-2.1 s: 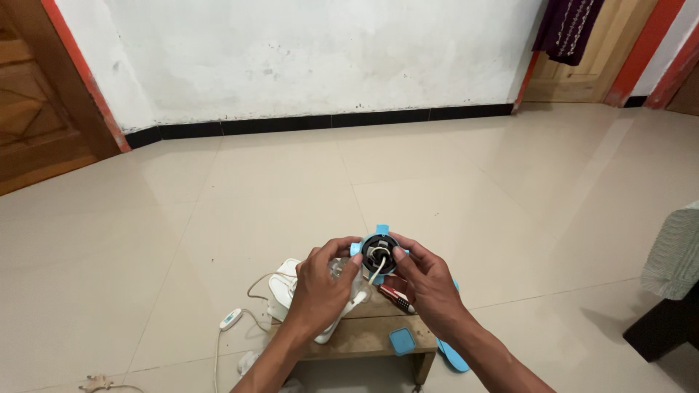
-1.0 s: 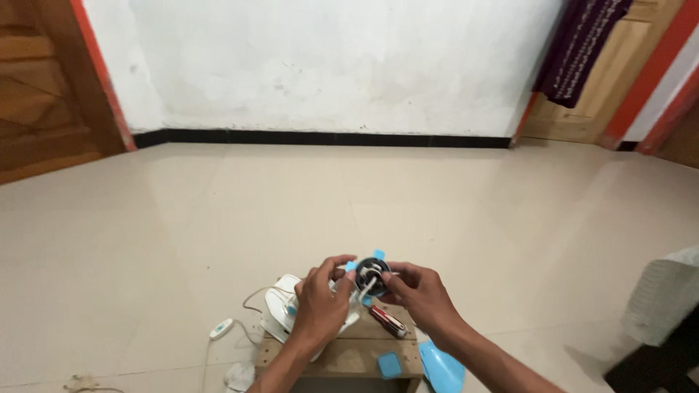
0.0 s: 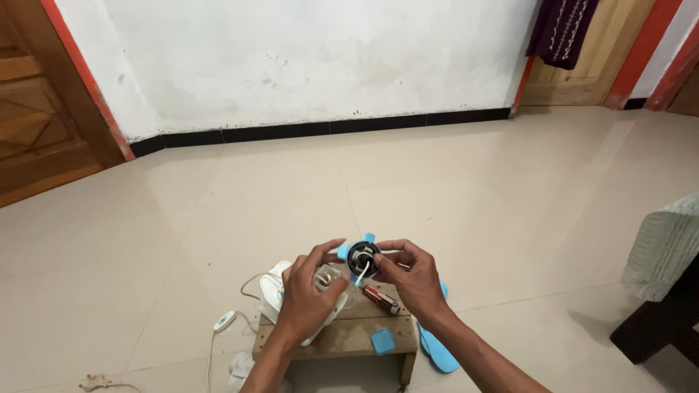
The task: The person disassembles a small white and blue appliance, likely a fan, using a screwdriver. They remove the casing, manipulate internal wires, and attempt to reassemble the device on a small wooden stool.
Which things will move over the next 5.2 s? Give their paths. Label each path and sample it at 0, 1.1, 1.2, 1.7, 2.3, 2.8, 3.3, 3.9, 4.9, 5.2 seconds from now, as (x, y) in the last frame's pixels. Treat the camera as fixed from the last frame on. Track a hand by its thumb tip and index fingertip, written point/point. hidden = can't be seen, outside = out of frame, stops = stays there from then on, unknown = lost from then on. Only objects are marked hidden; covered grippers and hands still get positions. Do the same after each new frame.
left hand: (348, 278)/(343, 242) (358, 283)/(338, 244) (359, 283)/(338, 244) (361, 283)/(337, 241) (364, 284)/(335, 242) (366, 286)/(339, 245) (358, 282)/(339, 248) (352, 273)/(349, 257) (342, 264)/(337, 265) (342, 265)/(337, 270)
right hand: (377, 256)/(374, 250) (375, 259)/(368, 248) (376, 260)/(370, 248) (376, 260)/(371, 249) (377, 258)/(371, 250) (378, 258)/(371, 249) (371, 262)/(366, 248) (376, 262)/(371, 242) (368, 262)/(367, 235) (371, 262)/(367, 238)

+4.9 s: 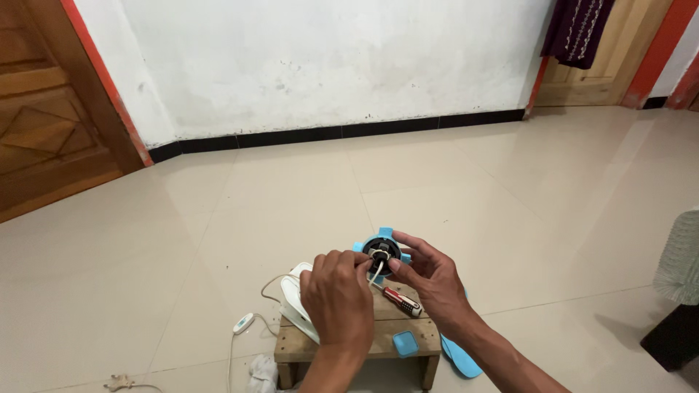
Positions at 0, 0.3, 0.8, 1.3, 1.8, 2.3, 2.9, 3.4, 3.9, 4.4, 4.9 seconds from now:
black fan motor with blue blade hub: (381, 254) (382, 255) (386, 258) (381, 258) (379, 257) (379, 257) (383, 253) (385, 249) (390, 247) (389, 246) (387, 240)
left hand: (366, 262)/(362, 263) (367, 263)/(361, 268) (383, 278)/(376, 249) (376, 264)/(377, 249) (373, 256)/(369, 249) (376, 265)/(374, 249) (387, 270)/(373, 251) (390, 264)/(373, 258) (375, 228)/(371, 232) (374, 233)/(379, 233) (369, 232)/(372, 231)
right hand: (393, 260)/(390, 234) (395, 260)/(390, 236) (399, 258)/(391, 239) (397, 260)/(388, 239) (393, 259)/(387, 238) (398, 260)/(388, 241) (401, 261)/(393, 236) (401, 258)/(396, 231) (407, 253)/(399, 233) (408, 248)/(402, 228) (389, 248)/(399, 243)

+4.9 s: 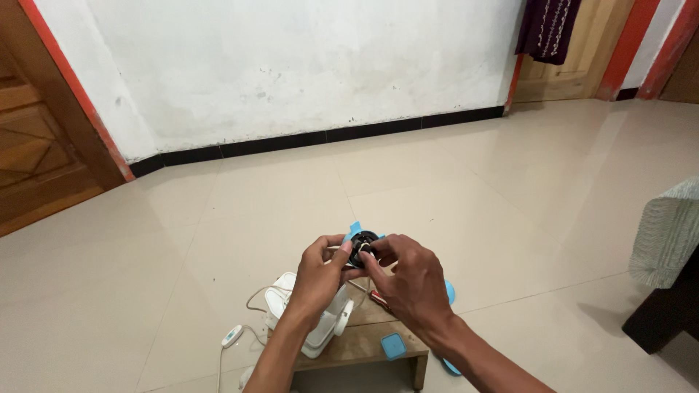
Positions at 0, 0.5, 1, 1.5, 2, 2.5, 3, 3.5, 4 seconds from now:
left hand: (346, 241)/(350, 239) (347, 242)/(349, 239) (345, 243)/(348, 240) (346, 242)/(349, 240) (346, 241)/(349, 240) (347, 233)/(353, 233) (371, 208)/(382, 235) (368, 212)/(383, 230) (362, 200)/(390, 224)

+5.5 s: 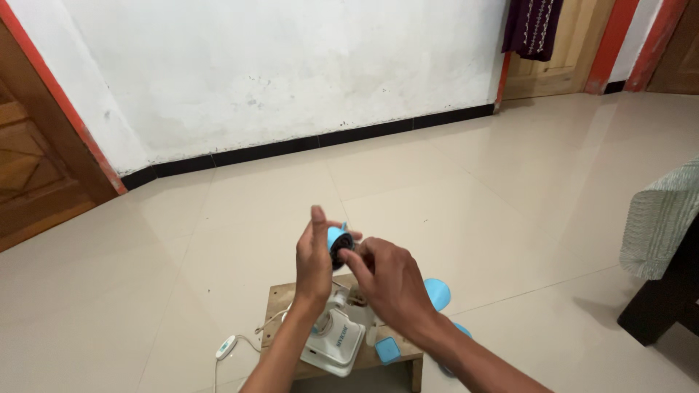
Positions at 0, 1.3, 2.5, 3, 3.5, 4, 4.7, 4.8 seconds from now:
black fan motor with blue blade hub: (341, 247) (413, 261) (408, 268) (403, 264) (381, 277) (379, 276) (381, 283) (381, 284)
white clip-on fan base: (331, 336) (320, 316) (313, 309) (306, 315) stops
red-handled screwdriver: (374, 306) (374, 306) (374, 306) (386, 307) (396, 308) (417, 289) (429, 291) (429, 292)
left hand: (312, 212)/(343, 230) (325, 288)/(330, 273) (307, 312)/(299, 279) (414, 257)/(387, 250) (375, 262)/(375, 274) (366, 257)/(377, 273) (370, 265)/(375, 274) (371, 266)/(376, 276)
right hand: (346, 254)/(358, 267) (421, 267)/(414, 280) (408, 278)/(406, 296) (406, 280)/(402, 291) (394, 304)/(400, 300) (414, 289)/(418, 290) (450, 307)/(435, 282) (448, 307)/(435, 284)

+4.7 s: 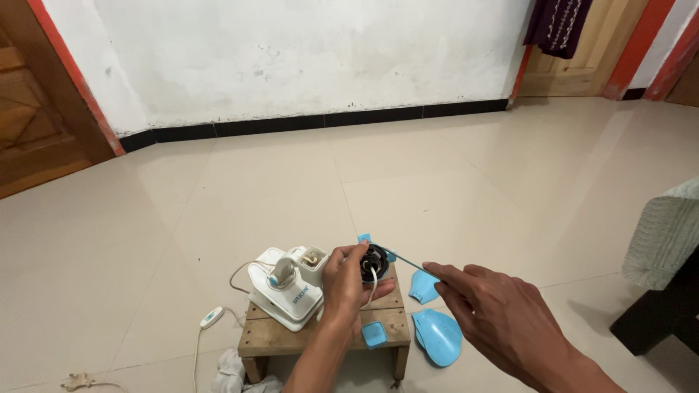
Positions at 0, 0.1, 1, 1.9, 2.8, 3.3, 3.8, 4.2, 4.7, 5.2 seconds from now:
black fan motor with blue blade hub: (372, 262) (373, 263) (375, 266) (376, 267) (379, 276) (382, 282) (389, 288) (386, 252) (364, 256) (367, 256)
red-handled screwdriver: (421, 269) (421, 270) (422, 276) (425, 275) (448, 270) (455, 270) (483, 246) (507, 226) (408, 240) (408, 233)
left hand: (363, 242)/(367, 253) (364, 244)/(368, 254) (368, 248)/(370, 250) (366, 252)/(374, 254) (368, 257)/(376, 261) (369, 263)/(381, 267) (373, 264)/(389, 265) (369, 233)/(380, 246) (338, 242)/(355, 251) (342, 244)/(356, 256)
right hand: (440, 291)/(427, 265) (439, 290)/(428, 267) (444, 299)/(428, 274) (445, 299)/(439, 287) (444, 277)/(443, 275) (453, 277)/(446, 273) (457, 278)/(449, 286) (514, 221)/(510, 232) (387, 243)/(384, 244) (387, 235)/(384, 243)

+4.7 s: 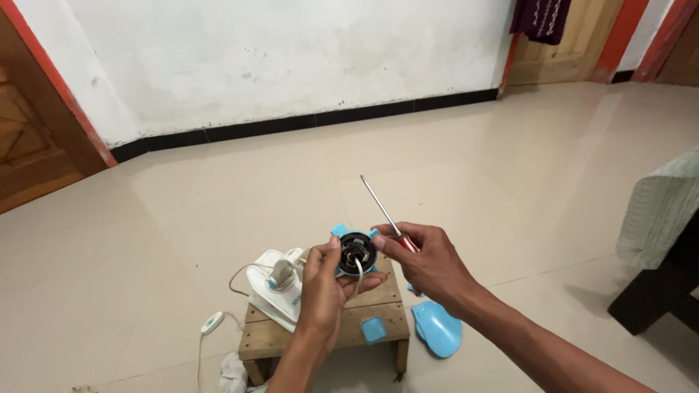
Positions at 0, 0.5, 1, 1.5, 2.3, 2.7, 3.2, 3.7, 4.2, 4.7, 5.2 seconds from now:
black fan motor with blue blade hub: (356, 253) (359, 253) (368, 248) (371, 249) (372, 242) (368, 245) (368, 248) (364, 251) (367, 247) (372, 245) (368, 254)
red-handled screwdriver: (400, 235) (399, 227) (410, 226) (411, 228) (416, 222) (413, 223) (412, 225) (404, 229) (396, 264) (404, 247) (411, 213)
left hand: (329, 240)/(347, 249) (333, 242)/(349, 253) (348, 259)/(350, 243) (353, 262)/(351, 244) (355, 279)/(340, 261) (371, 264)/(356, 256) (368, 262)/(356, 250) (358, 257)/(350, 256) (359, 258)/(353, 256) (328, 214)/(346, 235) (359, 208)/(391, 236)
right hand: (379, 239)/(376, 240) (378, 231)/(377, 239) (387, 226)/(385, 235) (390, 226)/(387, 235) (392, 221)/(391, 228) (386, 224)/(385, 230) (385, 225)/(384, 233) (381, 224)/(376, 234) (382, 227)/(368, 253) (385, 227)/(364, 225) (391, 210)/(385, 206)

